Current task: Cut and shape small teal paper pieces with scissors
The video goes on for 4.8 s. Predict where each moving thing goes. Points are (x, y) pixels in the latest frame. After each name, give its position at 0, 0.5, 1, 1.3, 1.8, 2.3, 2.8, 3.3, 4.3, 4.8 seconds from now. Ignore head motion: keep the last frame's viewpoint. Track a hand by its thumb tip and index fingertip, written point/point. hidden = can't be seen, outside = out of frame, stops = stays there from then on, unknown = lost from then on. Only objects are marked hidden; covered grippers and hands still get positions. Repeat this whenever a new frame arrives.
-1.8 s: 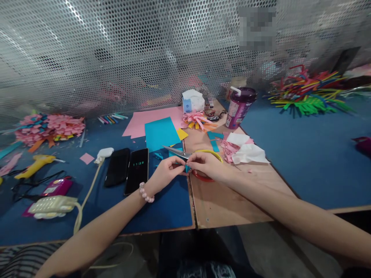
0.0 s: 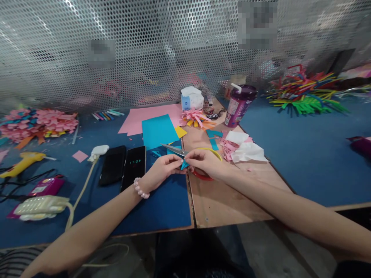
left hand: (184, 161)/(186, 164) (184, 160)/(186, 161) (185, 164)/(186, 159) (186, 166)/(186, 158) (184, 163)/(186, 159) (183, 162)/(185, 160) (184, 162)/(186, 160) (185, 162)/(187, 160) (185, 162)/(186, 160) (185, 165)/(184, 153)

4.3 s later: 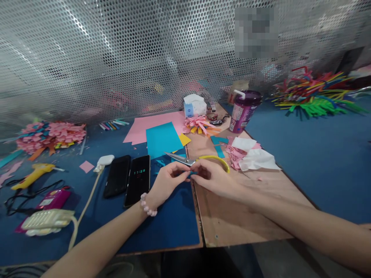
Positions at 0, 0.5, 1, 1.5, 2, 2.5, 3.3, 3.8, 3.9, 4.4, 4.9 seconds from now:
left hand: (191, 173)/(191, 170) (190, 175)/(189, 163) (191, 174)/(189, 162) (190, 174)/(188, 163) (189, 174)/(187, 162) (190, 174)/(188, 171) stops
right hand: (193, 175)/(191, 172) (193, 170)/(192, 171) (195, 168)/(194, 171) (193, 172)/(193, 173) stops

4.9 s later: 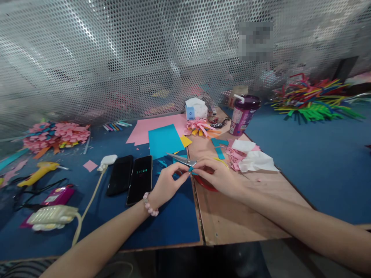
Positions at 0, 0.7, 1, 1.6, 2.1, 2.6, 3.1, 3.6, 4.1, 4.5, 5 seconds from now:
left hand: (189, 173)/(190, 172) (190, 172)/(189, 171) (193, 175)/(192, 174) (192, 173)/(191, 171) (192, 174)/(192, 170) (191, 173)/(192, 171) (194, 175)/(192, 172) (195, 173)/(196, 169) (196, 176)/(199, 169) (196, 177)/(199, 169) (193, 174)/(197, 173)

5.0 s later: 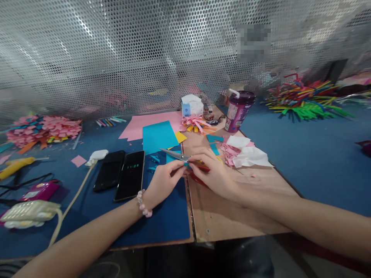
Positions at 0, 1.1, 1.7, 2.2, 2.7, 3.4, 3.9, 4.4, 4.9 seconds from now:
small folded teal paper piece: (186, 164) (189, 170) (187, 163) (188, 170) (188, 172) (190, 173) (189, 174) stops
left hand: (186, 168)/(190, 167) (191, 169)/(195, 175) (187, 164)/(194, 166) (192, 172)/(195, 179) (189, 170)/(193, 178) (191, 172)/(192, 182) (189, 171)/(190, 182) (186, 173)/(188, 185) (187, 173)/(192, 183)
right hand: (193, 164)/(189, 162) (197, 162)/(194, 164) (195, 161)/(186, 161) (191, 168)/(191, 171) (193, 170)/(194, 174) (192, 168)/(193, 174) (192, 171)/(189, 175) (193, 175)/(197, 179) (191, 172)/(191, 175)

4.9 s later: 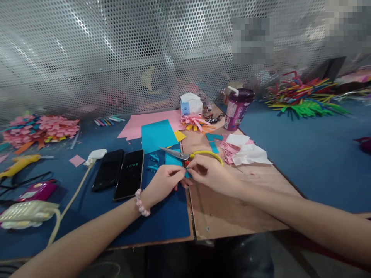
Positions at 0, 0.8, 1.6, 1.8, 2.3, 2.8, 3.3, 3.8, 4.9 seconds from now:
left hand: (186, 172)/(192, 181) (187, 167)/(192, 176) (190, 171)/(195, 174) (192, 176)/(197, 179) (191, 174)/(190, 182) (192, 177)/(193, 184) stops
right hand: (190, 170)/(191, 174) (194, 176)/(185, 171) (190, 168)/(193, 174) (192, 176)/(198, 182) stops

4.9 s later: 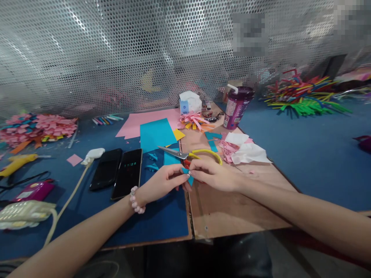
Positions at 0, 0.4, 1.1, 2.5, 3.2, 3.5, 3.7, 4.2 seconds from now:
scissors with yellow and red handles: (190, 158) (190, 158) (190, 158) (198, 145) stops
teal paper square: (172, 158) (172, 158) (172, 158) (172, 158) (172, 153) (154, 135) (155, 135) (171, 153)
left hand: (191, 177)/(193, 180) (190, 176)/(192, 181) (186, 169)/(184, 176) (168, 160)/(173, 156) (171, 153)/(164, 155) (149, 135)/(150, 142) (150, 137)/(151, 144) (164, 147)/(160, 155)
right hand: (188, 172)/(195, 179) (188, 172)/(194, 178) (188, 167)/(194, 176) (194, 155)/(187, 143) (188, 160)/(188, 160) (193, 148)/(190, 148) (185, 147)/(182, 147) (187, 144)/(179, 144)

